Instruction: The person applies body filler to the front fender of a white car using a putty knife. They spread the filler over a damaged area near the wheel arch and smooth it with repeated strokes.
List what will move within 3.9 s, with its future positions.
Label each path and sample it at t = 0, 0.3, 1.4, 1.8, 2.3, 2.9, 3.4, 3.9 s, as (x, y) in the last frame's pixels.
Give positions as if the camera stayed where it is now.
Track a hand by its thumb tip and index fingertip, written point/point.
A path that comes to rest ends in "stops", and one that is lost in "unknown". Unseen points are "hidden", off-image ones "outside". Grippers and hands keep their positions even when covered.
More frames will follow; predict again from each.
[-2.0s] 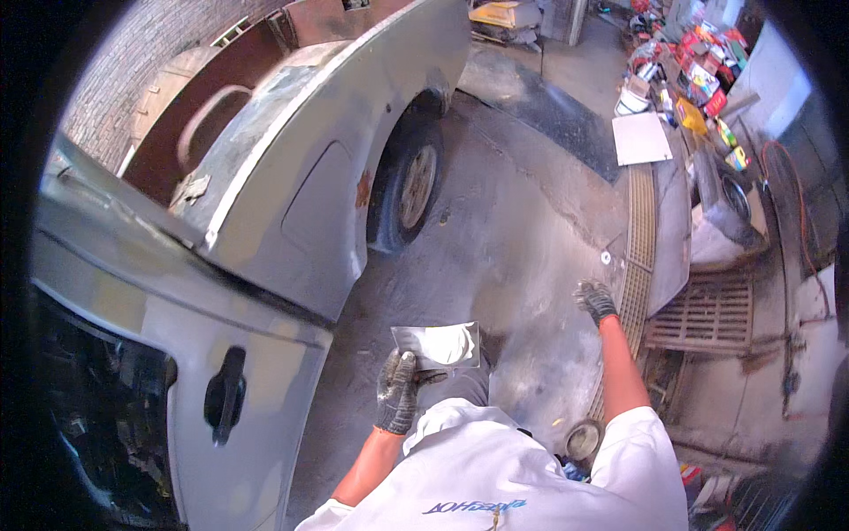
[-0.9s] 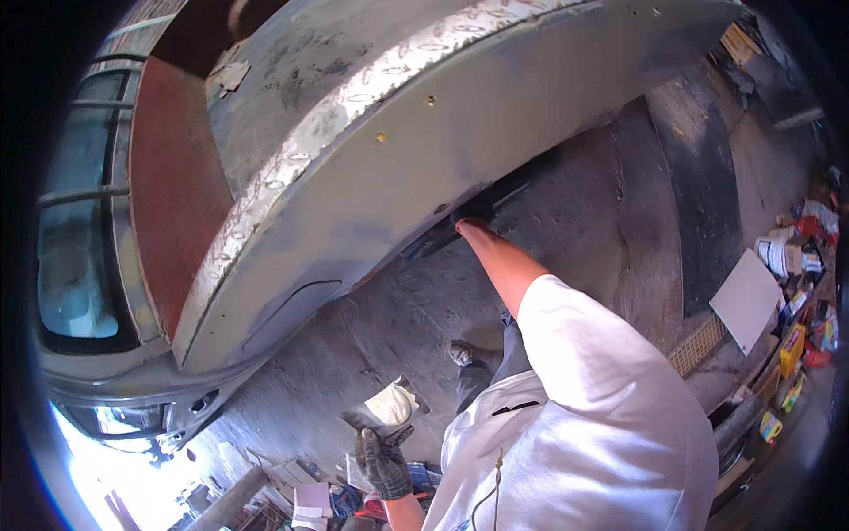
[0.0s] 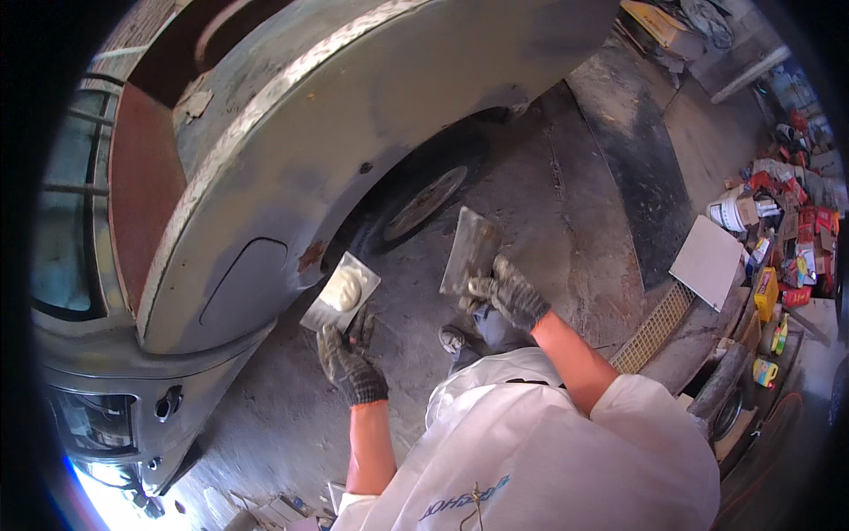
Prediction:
metal plate loaded with body filler: (341, 295) (416, 216) (625, 70) (621, 54) (609, 47) (588, 36) (582, 28) (597, 28)
flat metal putty knife: (471, 252) (452, 275) (662, 81) (650, 80) (624, 105) (597, 67) (585, 50) (583, 67)
left hand: (328, 327)/(327, 315) (399, 248)/(397, 237) (611, 69)/(614, 73) (614, 50)/(611, 51) (624, 47)/(609, 40) (594, 39)/(592, 25) (588, 34)/(585, 18) (605, 34)/(599, 18)
right hand: (473, 283)/(473, 272) (486, 301)/(479, 276) (658, 101)/(656, 77) (642, 89)/(640, 71) (629, 106)/(625, 106) (603, 72)/(597, 70) (590, 57)/(586, 50) (593, 76)/(585, 69)

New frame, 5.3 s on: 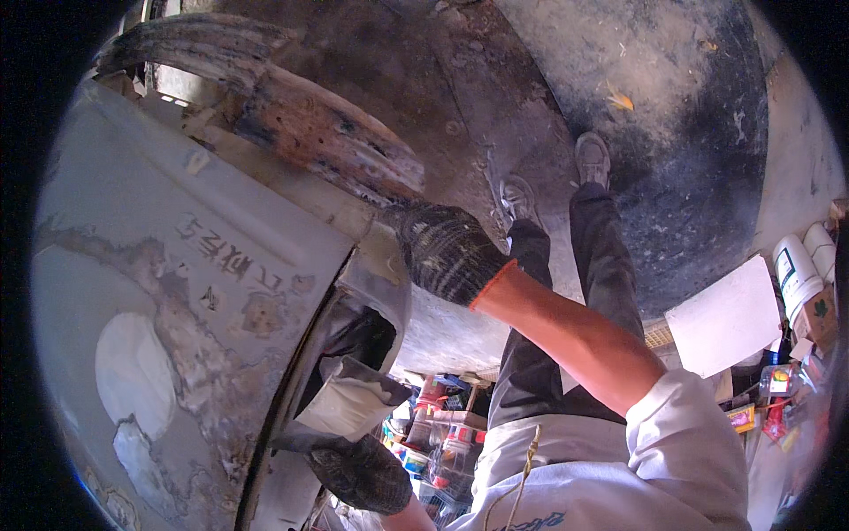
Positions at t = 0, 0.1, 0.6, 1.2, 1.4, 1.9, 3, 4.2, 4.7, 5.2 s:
flat metal putty knife: (393, 215) (395, 218) (382, 249) (391, 221) (384, 225) (378, 284) (384, 239) (379, 240) (371, 293) (365, 294)
right hand: (400, 253)/(390, 232) (398, 251)/(388, 229) (396, 272)/(381, 254) (396, 240)/(386, 229) (389, 242)/(382, 234) (409, 295)/(381, 265) (400, 273)/(380, 241) (393, 258)/(377, 241) (410, 313)/(377, 287) (402, 324)/(370, 286)

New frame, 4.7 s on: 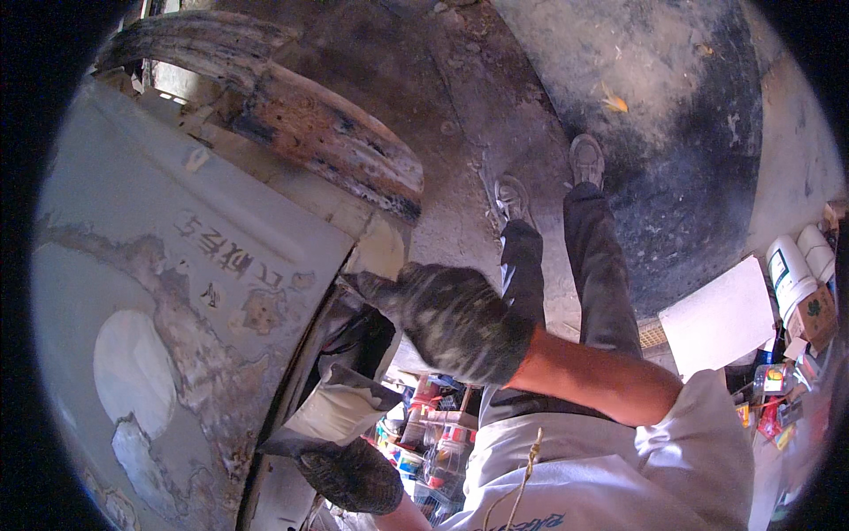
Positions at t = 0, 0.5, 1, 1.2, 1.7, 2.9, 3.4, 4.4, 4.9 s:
flat metal putty knife: (367, 287) (361, 288) (392, 214) (378, 221) (366, 283) hidden hidden (413, 234) (398, 228)
right hand: (406, 306)/(374, 280) (398, 318)/(366, 280) (397, 241)/(385, 227) (385, 238)/(370, 222) (394, 315)/(370, 276) (377, 218)/(375, 215) (375, 239)/(363, 231) (439, 250)/(433, 229) (415, 255)/(404, 236)

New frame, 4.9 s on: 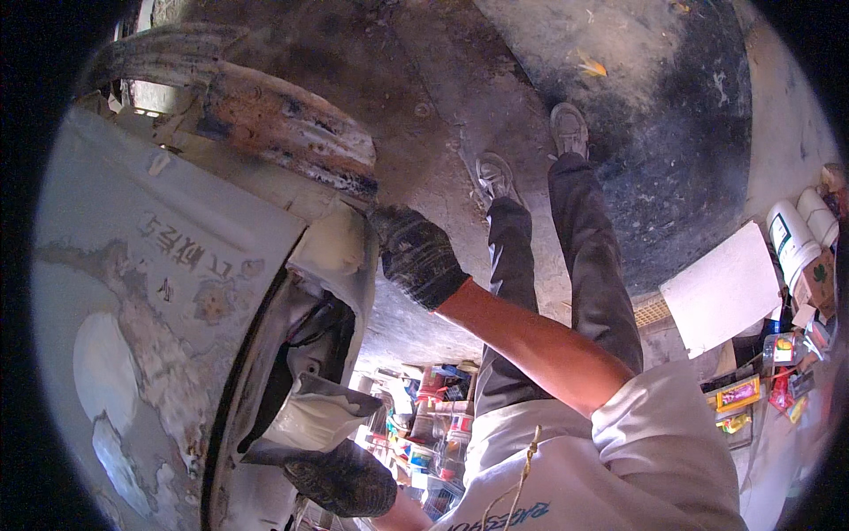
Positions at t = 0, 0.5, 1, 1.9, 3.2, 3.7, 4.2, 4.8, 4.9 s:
metal plate loaded with body filler: (310, 421) (313, 422) (317, 426) (363, 400) (382, 190) (393, 203) (379, 215) (386, 208) (386, 210)
flat metal putty knife: (365, 211) (363, 258) (389, 229) (379, 209) (422, 191) (393, 157) (364, 167) (358, 166) (346, 165)
left hand: (322, 440)/(282, 451) (324, 440)/(289, 450) (326, 443)/(293, 452) (365, 415)/(339, 419) (403, 219)/(381, 218) (389, 230)/(375, 217) (382, 229)/(370, 225) (387, 224)/(381, 218) (385, 230)/(378, 224)
right hand: (384, 238)/(372, 219) (391, 291)/(371, 258) (414, 251)/(399, 229) (396, 228)/(387, 203) (438, 208)/(419, 206) (416, 162)/(402, 153) (376, 175)/(362, 162) (380, 178)/(369, 168) (368, 172)/(354, 163)

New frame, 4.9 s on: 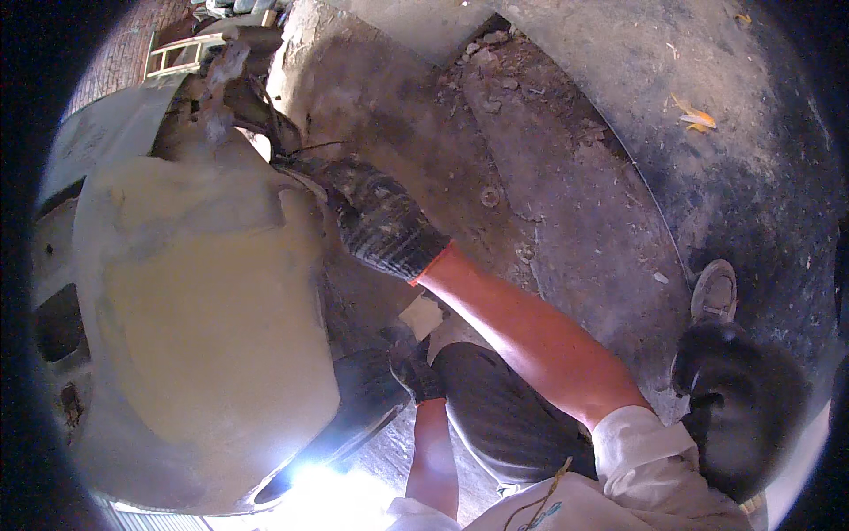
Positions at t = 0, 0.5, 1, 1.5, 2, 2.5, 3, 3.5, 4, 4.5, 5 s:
metal plate loaded with body filler: (417, 320) (431, 310) (427, 325) (432, 308) (417, 277) (408, 237) (421, 253) (447, 299) (431, 356) (429, 370) (430, 372)
flat metal putty knife: (305, 178) (283, 285) (300, 201) (298, 325) (493, 223) (438, 248) (451, 217) (296, 200) (308, 192) (310, 325) (331, 378)
left hand: (405, 345)/(401, 335) (411, 338)/(413, 329) (412, 338)/(416, 331) (419, 336)/(421, 328) (406, 321)/(404, 299) (407, 290)/(390, 265) (412, 277)/(406, 269) (432, 312)/(426, 299) (429, 372)/(425, 367) (414, 381)/(411, 369) (402, 391)/(400, 382)
right hand: (340, 204)/(318, 179) (325, 303)/(295, 260) (329, 241)/(309, 197) (312, 352)/(294, 318) (516, 241)/(500, 213) (473, 258)/(445, 243) (474, 233)/(444, 213) (353, 208)/(320, 182) (364, 216)/(324, 202) (317, 342)/(300, 328) (347, 382)/(329, 374)

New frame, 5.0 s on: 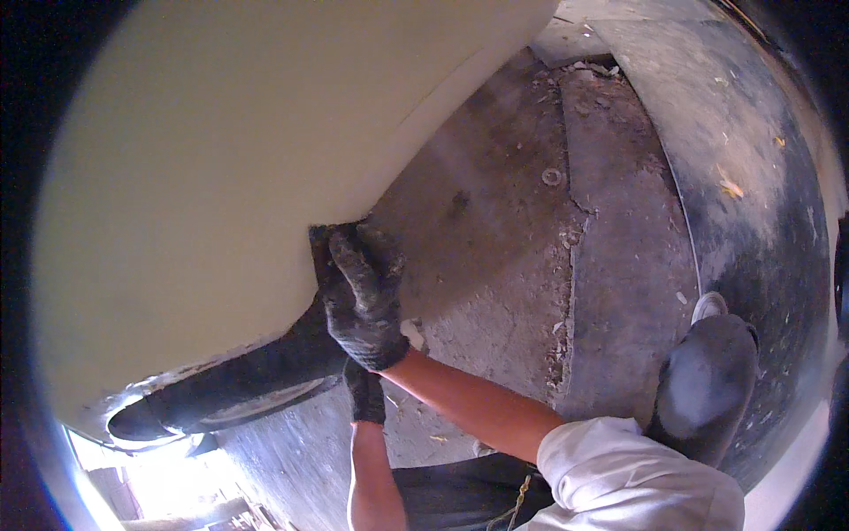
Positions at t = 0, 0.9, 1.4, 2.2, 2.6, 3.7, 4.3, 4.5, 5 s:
metal plate loaded with body filler: (411, 337) (401, 323) (373, 317) (333, 385) (326, 404) (328, 406) (329, 372) (333, 375) (330, 381)
flat metal putty knife: (334, 254) (499, 169) (522, 177) (540, 30) (432, 116) (369, 300) (535, 71) (466, 115) (373, 234)
left hand: (366, 351)/(365, 339) (379, 355)/(340, 334) (373, 343)/(331, 321) (321, 406)/(302, 379) (303, 424)/(300, 404) (321, 420)/(306, 403) (331, 395)/(311, 376) (333, 396)/(310, 377) (335, 402)/(312, 387)
right hand: (346, 277)/(344, 239) (539, 217)/(524, 164) (558, 162)/(559, 131) (527, 62)/(548, 17) (425, 150)/(442, 97) (361, 316)/(354, 285) (518, 117)/(530, 82) (472, 172)/(478, 134) (372, 267)/(373, 237)

